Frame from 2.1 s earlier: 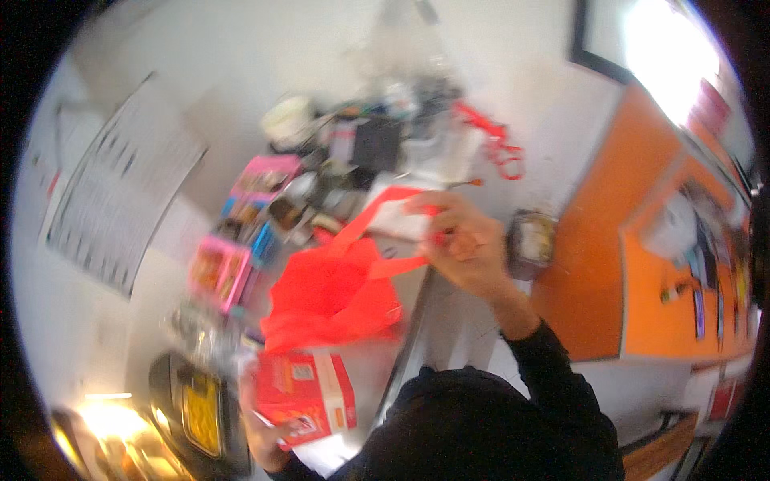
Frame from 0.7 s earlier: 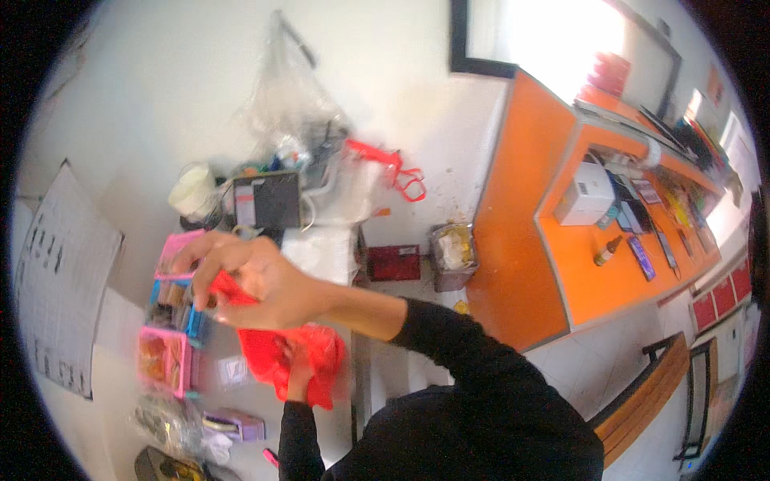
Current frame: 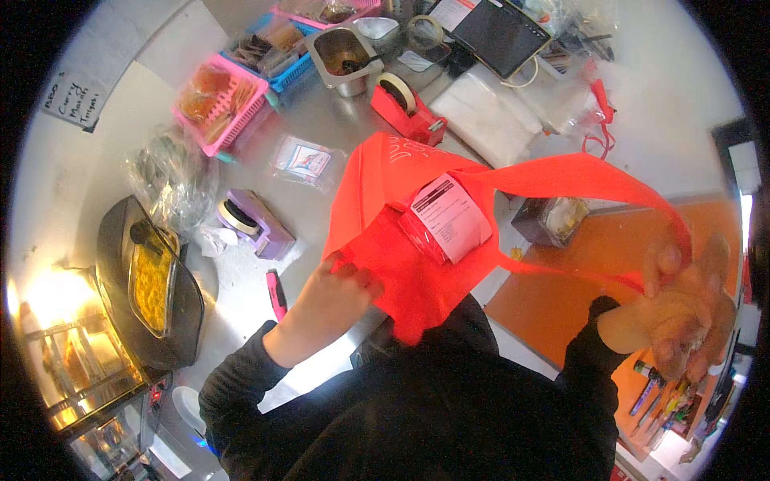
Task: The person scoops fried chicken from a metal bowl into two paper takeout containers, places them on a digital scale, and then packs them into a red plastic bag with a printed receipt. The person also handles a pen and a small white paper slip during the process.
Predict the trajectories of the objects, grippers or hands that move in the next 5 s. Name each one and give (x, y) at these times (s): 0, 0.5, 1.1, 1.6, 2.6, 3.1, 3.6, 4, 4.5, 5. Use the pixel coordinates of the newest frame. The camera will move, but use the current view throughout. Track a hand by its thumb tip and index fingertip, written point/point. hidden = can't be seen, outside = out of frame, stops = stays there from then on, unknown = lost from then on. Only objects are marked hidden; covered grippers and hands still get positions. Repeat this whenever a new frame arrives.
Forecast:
red tote bag: (403, 234) (529, 103) (416, 150) (387, 178) (377, 174) (388, 194) (475, 137) (500, 130) (488, 185) (434, 172)
red takeout box with receipt: (443, 220) (571, 143) hidden hidden hidden hidden hidden hidden hidden (433, 204)
black plastic spoon: hidden hidden hidden hidden hidden hidden (606, 6) hidden (368, 172) (415, 228)
left hand: (362, 305)/(375, 287) (116, 83)/(78, 71) (198, 122)/(199, 121) (178, 188)/(180, 179) (176, 191)/(174, 169) (183, 229)/(169, 194) (277, 106)/(249, 102) (209, 225)/(184, 199) (251, 400)/(161, 334) (261, 390)/(220, 382)
right hand: (668, 347)/(688, 339) (637, 48)/(654, 20) unknown

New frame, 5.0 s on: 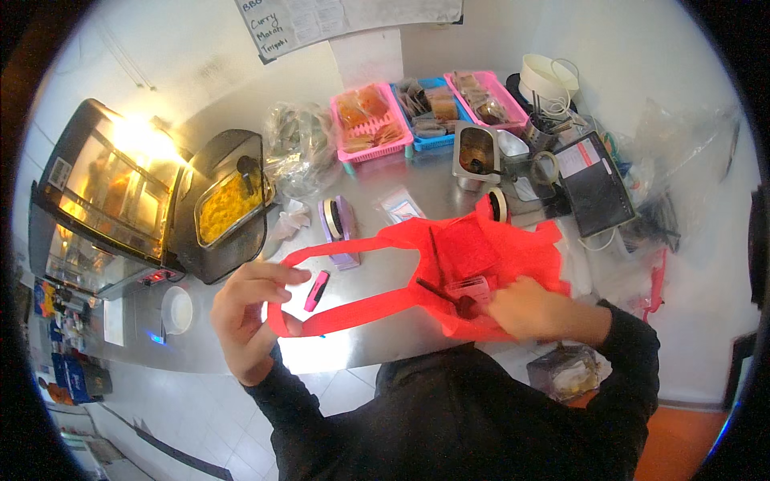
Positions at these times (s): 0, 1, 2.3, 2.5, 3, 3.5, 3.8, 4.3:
red tote bag: (481, 271) (462, 285) (475, 265) (469, 261) (495, 256) (459, 269) (437, 271) (423, 268)
left hand: (300, 317)/(281, 294) (501, 162)/(504, 127) (520, 254)/(503, 223) (475, 236)/(463, 222) (533, 240)/(548, 232) (412, 249)/(419, 220) (416, 287)/(411, 261) (399, 305)/(395, 284)
right hand: (497, 330)/(479, 300) (550, 153)/(543, 119) (513, 209)/(502, 183) (496, 222)/(487, 200) (473, 281)/(461, 262) (484, 313)/(474, 297) (478, 333)/(468, 325) (505, 185)/(508, 181)

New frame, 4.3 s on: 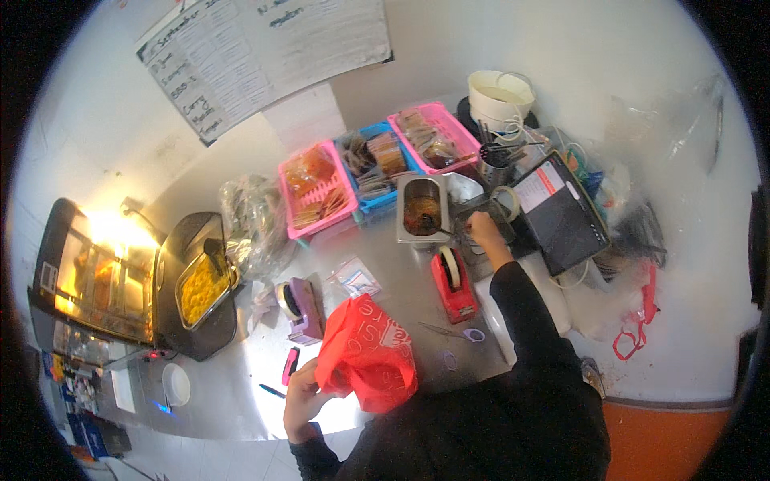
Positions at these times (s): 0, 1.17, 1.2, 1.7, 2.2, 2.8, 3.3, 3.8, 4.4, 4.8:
red tote bag: (367, 355) (349, 370) (348, 371) (347, 355) (359, 361) (354, 358) (356, 360) (348, 352) (316, 347) (276, 347)
left hand: (347, 392)/(341, 373) (338, 375)/(333, 356) (340, 374)/(336, 354) (344, 360)/(344, 342) (344, 356)/(332, 337) (339, 358)/(326, 341) (344, 370)/(336, 352) (350, 381)/(340, 355) (233, 373)/(237, 372) (150, 409)/(174, 395)
right hand: (466, 228)/(469, 223) (372, 387)/(351, 380) (371, 394)/(351, 388) (372, 391)/(357, 384) (367, 382)/(353, 370) (362, 371)/(354, 365) (397, 378)/(394, 376) (422, 354)/(433, 323) (487, 443)/(514, 415) (363, 392)/(347, 372)

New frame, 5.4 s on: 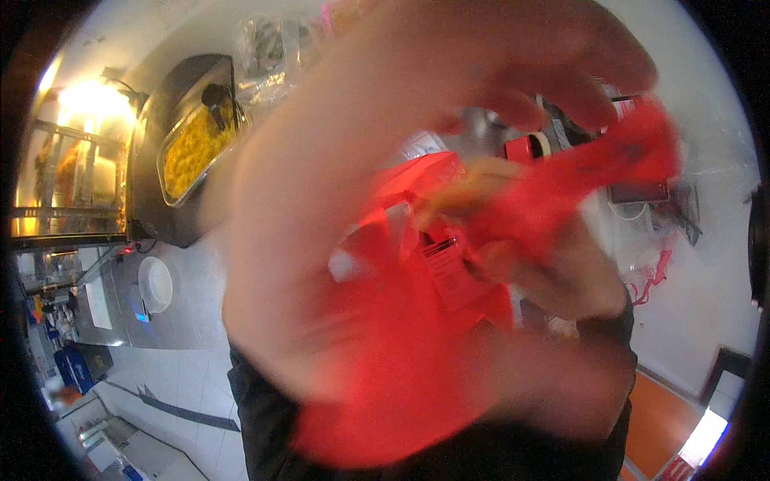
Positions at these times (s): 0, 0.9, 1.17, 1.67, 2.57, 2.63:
red tote bag: (421, 259) (464, 254) (467, 255) (455, 270) (457, 255) (461, 256)
white zip tie: hidden (571, 201) (573, 174) (504, 186) (483, 249) (488, 251)
left hand: (439, 144)/(378, 35) (453, 253)/(433, 230) (435, 281)/(436, 265) (411, 305)/(420, 285) (420, 236)/(409, 226) (429, 231)/(414, 221)
right hand: (463, 267)/(457, 231) (567, 164)/(528, 108) (598, 154)/(567, 126) (542, 184)/(543, 171) (495, 296)/(504, 260) (501, 316)/(509, 262)

